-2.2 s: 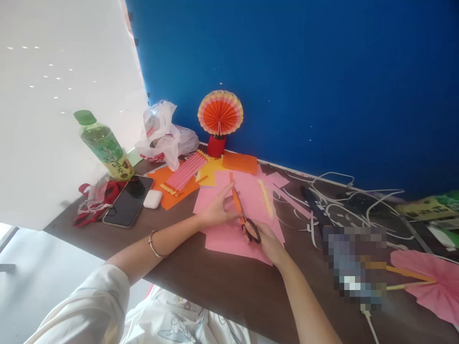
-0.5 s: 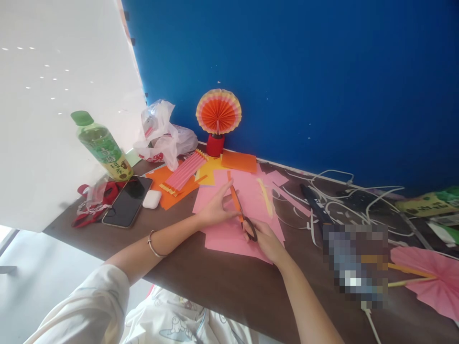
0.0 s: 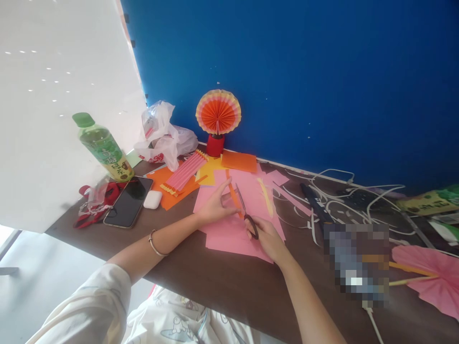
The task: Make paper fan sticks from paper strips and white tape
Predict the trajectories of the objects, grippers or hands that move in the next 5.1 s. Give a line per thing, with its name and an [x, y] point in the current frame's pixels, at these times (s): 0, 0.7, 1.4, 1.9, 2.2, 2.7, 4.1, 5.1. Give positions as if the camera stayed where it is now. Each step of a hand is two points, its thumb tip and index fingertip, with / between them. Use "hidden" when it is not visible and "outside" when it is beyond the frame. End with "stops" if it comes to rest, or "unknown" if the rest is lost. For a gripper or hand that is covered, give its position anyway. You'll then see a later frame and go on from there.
black-handled scissors: [246, 216] [253, 211] [254, 211] [253, 206] [253, 208] [251, 211] [267, 203] [252, 200]
orange paper strip: [233, 195] [229, 193] [233, 195] [231, 195] [230, 194] [228, 193] [195, 186] [232, 209]
left hand: [241, 212]/[233, 176] [234, 195]/[228, 173] [236, 193]/[235, 196] [235, 193]/[229, 195] [231, 193]/[229, 194] [230, 190]/[229, 191] [206, 177]/[209, 182] [231, 202]/[229, 206]
right hand: [245, 218]/[249, 231] [249, 214]/[251, 221] [247, 215]/[252, 223] [250, 215]/[255, 216] [255, 216]/[257, 210] [261, 216]/[260, 210] [263, 211]/[266, 210] [231, 222]/[229, 219]

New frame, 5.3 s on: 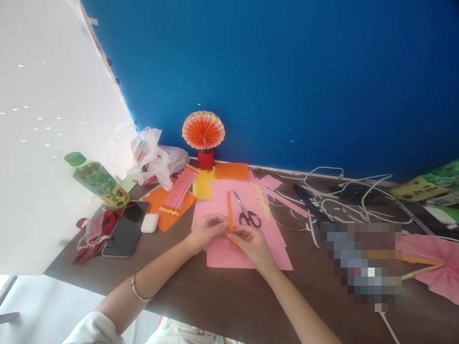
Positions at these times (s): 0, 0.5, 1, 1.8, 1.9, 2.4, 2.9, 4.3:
orange paper strip: [231, 220] [235, 216] [230, 229] [245, 249] [247, 246] [249, 253] [248, 254] [246, 242]
left hand: [229, 222]/[228, 225] [231, 226]/[229, 229] [229, 227]/[226, 231] [229, 229]/[225, 232] [229, 230]/[225, 233] [229, 229]/[225, 234] [229, 229]/[227, 233] [228, 233]/[224, 237]
right hand: [229, 233]/[231, 235] [231, 231]/[232, 231] [236, 228]/[235, 229] [232, 234]/[231, 235] [233, 233]/[232, 237] [249, 225]/[244, 224] [236, 230]/[233, 231] [233, 233]/[230, 235]

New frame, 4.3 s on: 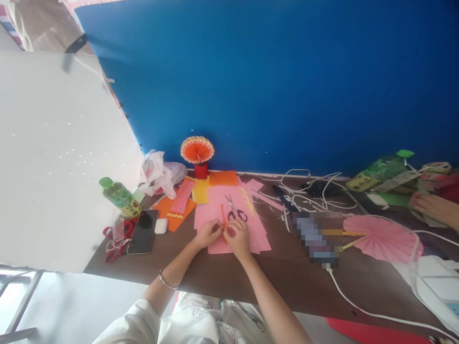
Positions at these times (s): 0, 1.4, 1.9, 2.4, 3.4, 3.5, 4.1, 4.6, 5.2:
black-handled scissors: [234, 209] [234, 209] [234, 209] [234, 209] [234, 211] [235, 210] [256, 208] [257, 209] [270, 207]
orange paper strip: [224, 222] [197, 213] [200, 202] stops
left hand: [223, 228]/[220, 231] [195, 209]/[193, 217] [177, 200]/[176, 203] [178, 199]/[178, 198] [192, 208]/[193, 205] [197, 212]/[198, 208] [213, 219]/[211, 209] [218, 221]/[216, 208] [215, 229]/[216, 215]
right hand: [226, 227]/[224, 229] [237, 222]/[235, 222] [236, 224]/[233, 224] [235, 224]/[233, 225] [235, 223]/[231, 222] [238, 222]/[235, 220] [259, 219]/[258, 217] [259, 221]/[259, 218] [235, 216]/[234, 214]

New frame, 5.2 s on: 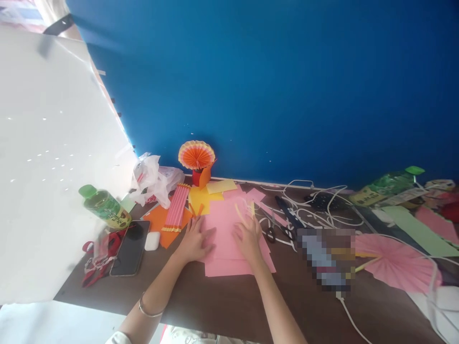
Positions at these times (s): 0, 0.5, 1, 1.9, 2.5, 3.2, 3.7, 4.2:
pale yellow paper strips: [246, 212] [246, 212] [246, 212] [246, 214] [252, 216] [206, 231] [196, 219] [196, 235]
left hand: [212, 246]/[214, 229] [212, 246]/[214, 230] [212, 246]/[214, 232] [211, 244]/[213, 234] [209, 243]/[212, 234] [204, 221]/[206, 223] [196, 220]/[196, 216] [180, 226]/[182, 221]
right hand: [235, 231]/[233, 229] [239, 214]/[237, 217] [257, 217]/[253, 211] [246, 220]/[251, 221] [256, 219]/[254, 219] [220, 242]/[217, 242] stops

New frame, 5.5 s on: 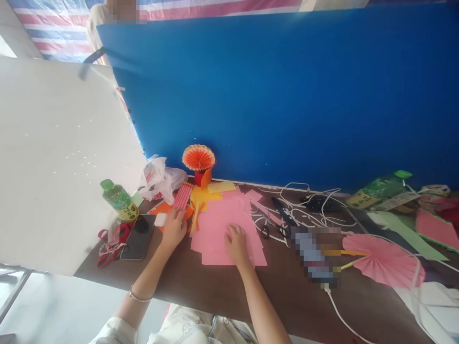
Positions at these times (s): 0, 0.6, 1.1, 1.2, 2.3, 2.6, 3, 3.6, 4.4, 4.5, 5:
pleated pink paper with yellow edges: [181, 201] [181, 201] [181, 201] [180, 202] [190, 207] stops
white tape roll: hidden hidden hidden hidden [182, 194] [181, 193] [189, 192] [225, 214] [224, 218] [224, 219] [230, 219]
left hand: [181, 219]/[185, 211] [214, 237]/[215, 228] [198, 225]/[201, 219] [185, 218]/[184, 212] [178, 204]/[179, 204] [188, 206]/[185, 201] [183, 201]/[186, 197] [220, 218]/[221, 215] [215, 220]/[217, 220] [214, 220]/[217, 222] [220, 225]/[223, 221]

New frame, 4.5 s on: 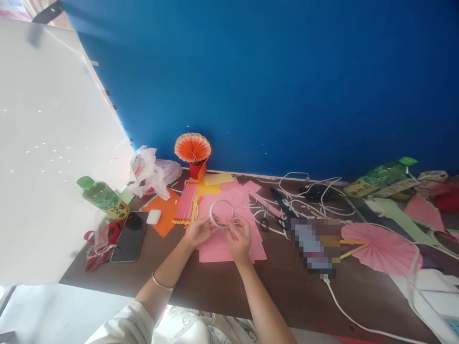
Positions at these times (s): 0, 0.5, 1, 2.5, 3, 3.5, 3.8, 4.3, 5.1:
white tape roll: [222, 214] [228, 214] [219, 214] [216, 208] [223, 213] [225, 217] [223, 217] [221, 216] [220, 216]
left hand: [212, 216]/[215, 218] [218, 222]/[221, 217] [219, 223]/[223, 221] [217, 220]/[219, 214] [222, 225]/[226, 220] [222, 225]/[226, 223] [221, 223]/[224, 224] [221, 223]/[224, 227] [220, 219]/[221, 224]
right hand: [229, 226]/[225, 220] [224, 225]/[220, 223] [221, 226]/[216, 223] [227, 225]/[224, 220] [227, 225]/[226, 221] [228, 226]/[225, 223] [227, 226]/[225, 223] [227, 226]/[224, 225] [229, 227]/[226, 228]

